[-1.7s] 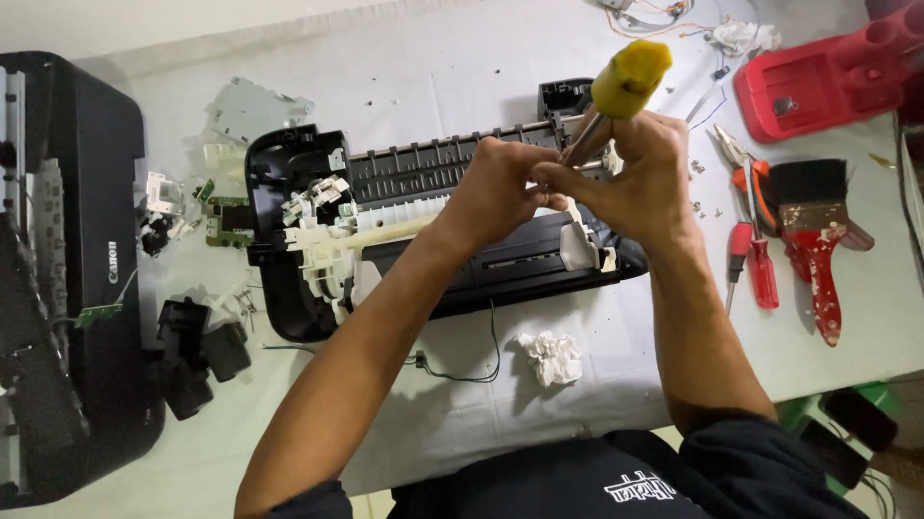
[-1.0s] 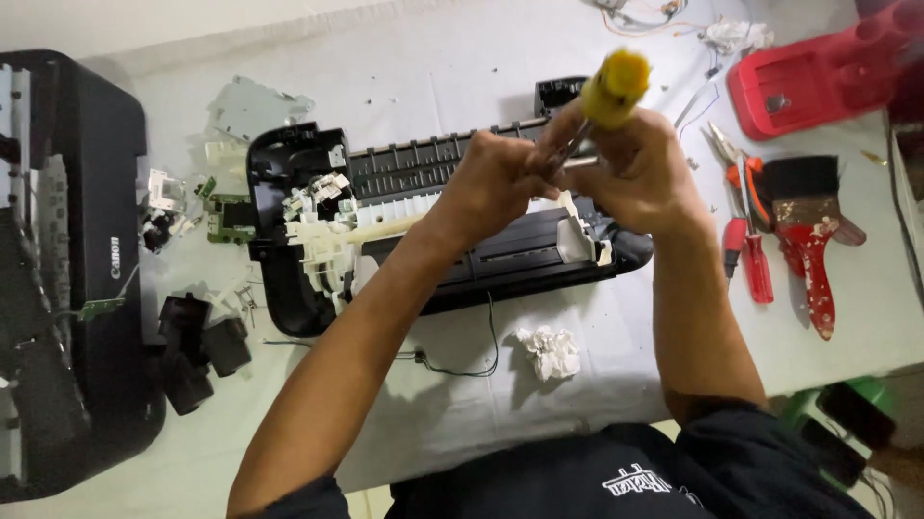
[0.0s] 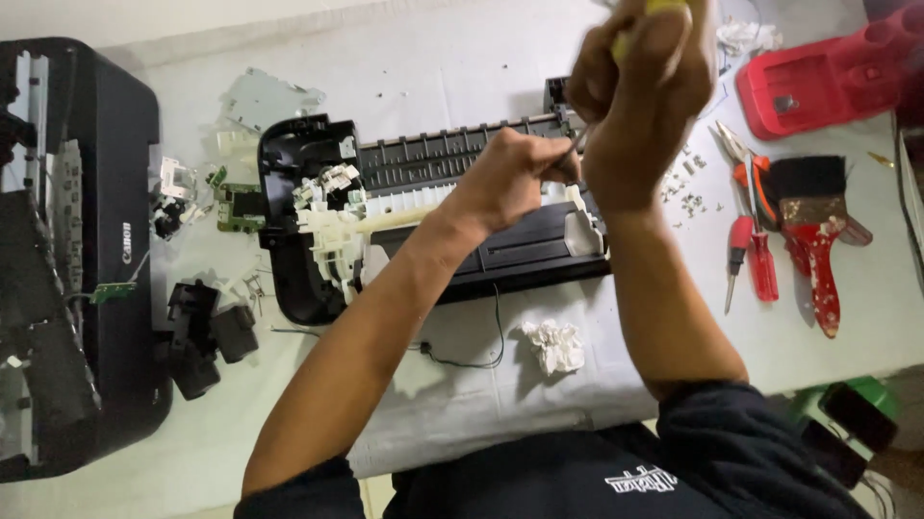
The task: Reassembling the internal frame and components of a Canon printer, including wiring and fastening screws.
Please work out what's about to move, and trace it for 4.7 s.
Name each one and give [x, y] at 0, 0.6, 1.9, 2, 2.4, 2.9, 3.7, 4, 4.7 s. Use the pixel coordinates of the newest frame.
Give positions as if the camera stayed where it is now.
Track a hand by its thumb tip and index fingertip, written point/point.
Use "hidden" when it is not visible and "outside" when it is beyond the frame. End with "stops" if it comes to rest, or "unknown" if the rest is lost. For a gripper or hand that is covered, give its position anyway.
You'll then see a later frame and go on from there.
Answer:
long yellow-handled screwdriver: [624, 61] [645, 111] [681, 100] [778, 100] outside outside [822, 222] [693, 261] [605, 306]
small metal screw: hidden hidden hidden hidden hidden hidden [509, 193] [444, 242] [388, 254]
left hand: [550, 172]/[565, 184] [561, 191]/[566, 192] [604, 178]/[613, 172] [654, 183]/[653, 172] [617, 86]/[639, 102] [621, 65]/[649, 69] [507, 207]/[512, 185] [436, 251]/[435, 236] [388, 271]/[381, 251]
right hand: [655, 27]/[606, 48] [642, 26]/[616, 52] [632, 139]/[623, 140] [736, 106]/[709, 125] [916, 114]/[873, 122] outside/[892, 140] [881, 209]/[835, 215] [688, 241]/[673, 242] [576, 293]/[570, 282]

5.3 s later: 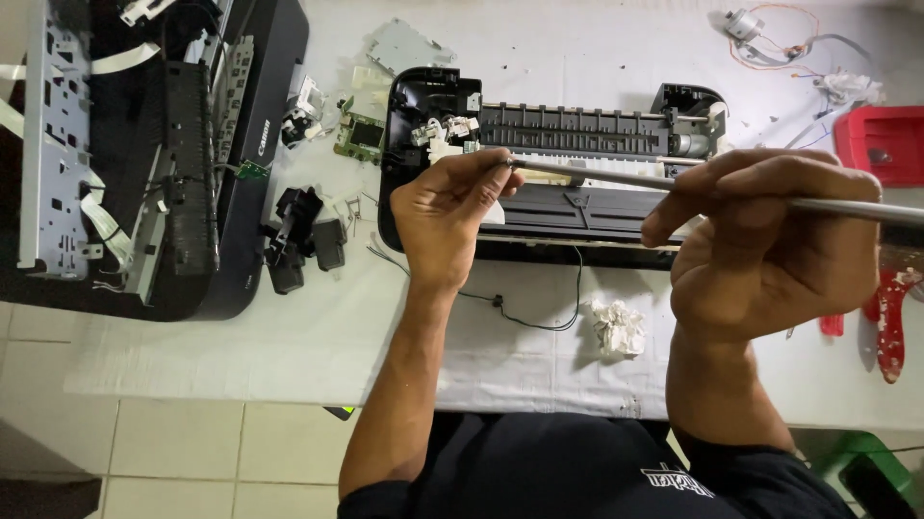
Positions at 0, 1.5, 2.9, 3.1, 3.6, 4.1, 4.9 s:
long yellow-handled screwdriver: [787, 200] outside [698, 50] [729, 49] [725, 47] [710, 50] [699, 147]
small metal screw: [510, 161] [478, 120] [510, 126] [520, 121] [528, 124] [540, 98] [507, 125]
left hand: [508, 178]/[502, 156] [481, 145]/[485, 132] [499, 198]/[446, 144] [477, 190]/[410, 151] [396, 50]/[368, 73] [418, 63]/[402, 62] [419, 61]/[408, 74]
right hand: [748, 175]/[740, 183] [502, 30]/[488, 45] [601, 81]/[576, 85] [621, 78]/[603, 81] [630, 76]/[610, 84] [619, 64]/[601, 73] [602, 130]/[583, 142]

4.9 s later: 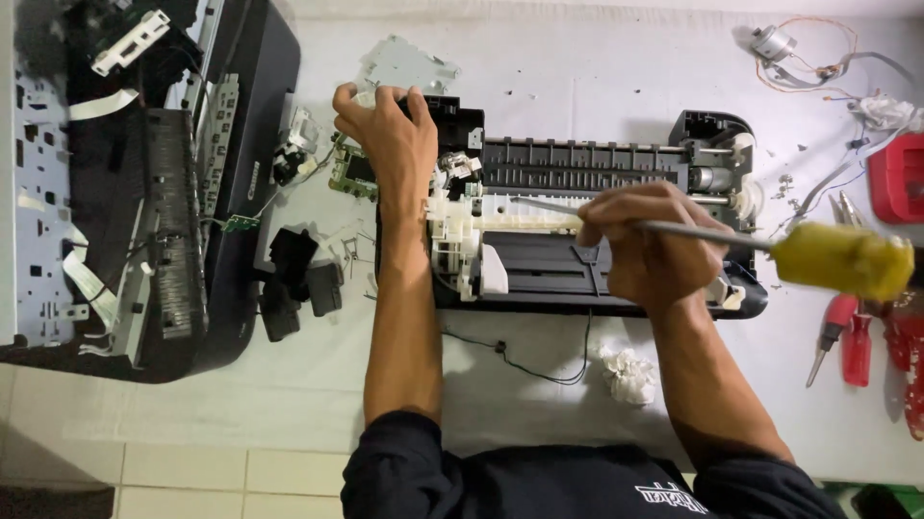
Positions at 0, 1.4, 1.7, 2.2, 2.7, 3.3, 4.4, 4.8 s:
long yellow-handled screwdriver: [729, 239] [749, 345] [734, 375] [646, 339] [647, 289] [616, 275] [596, 283] [574, 270]
small metal screw: [513, 198] [506, 213] [503, 215] [453, 218] [444, 226] stops
left hand: [419, 93]/[408, 106] [407, 71]/[394, 73] stops
right hand: [618, 209]/[597, 219] [626, 270]/[601, 270] [606, 286]/[595, 283] [549, 268]/[525, 274] [542, 239]/[519, 253] [533, 233]/[512, 244] [504, 244]/[499, 245] [477, 256]/[496, 241]

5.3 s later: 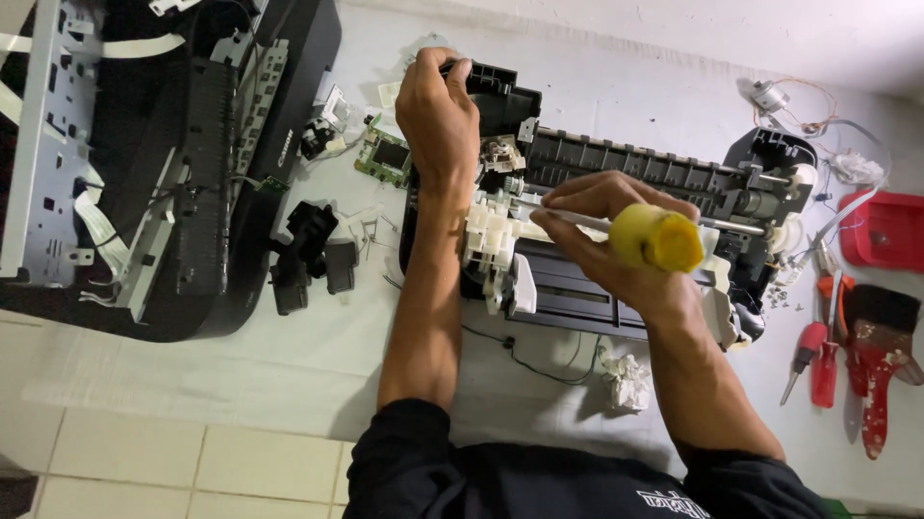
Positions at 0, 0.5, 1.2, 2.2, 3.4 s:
long yellow-handled screwdriver: [606, 226] [571, 233] [575, 237] [563, 105] [568, 95]
left hand: [467, 63]/[452, 57] [466, 62]/[452, 56] [468, 61]/[454, 56] [455, 75]/[457, 81] [527, 83]/[524, 43]
right hand: [537, 227]/[554, 209] [526, 235]/[534, 210] [526, 234]/[539, 208] [527, 165]/[521, 159] [526, 155]/[540, 155]

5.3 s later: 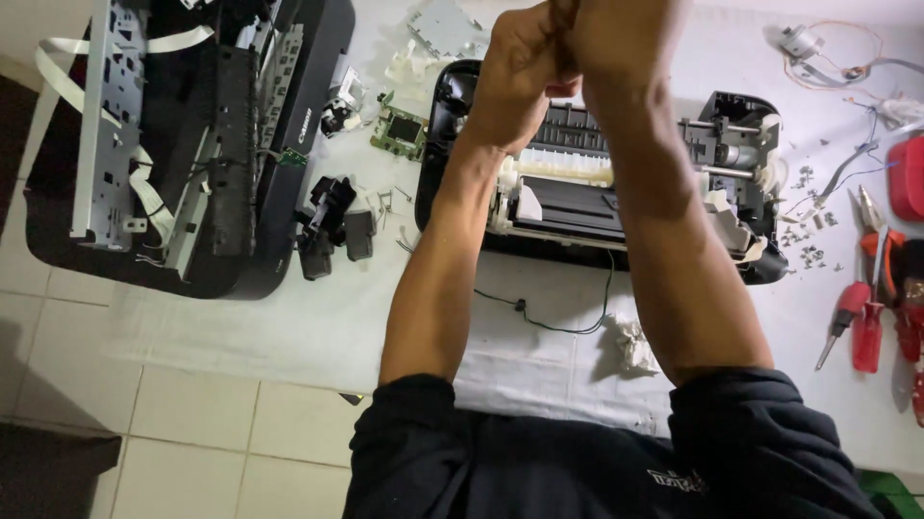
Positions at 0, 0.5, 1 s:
left hand: [573, 34]/[559, 69] [523, 84]/[520, 120] [534, 79]/[551, 90]

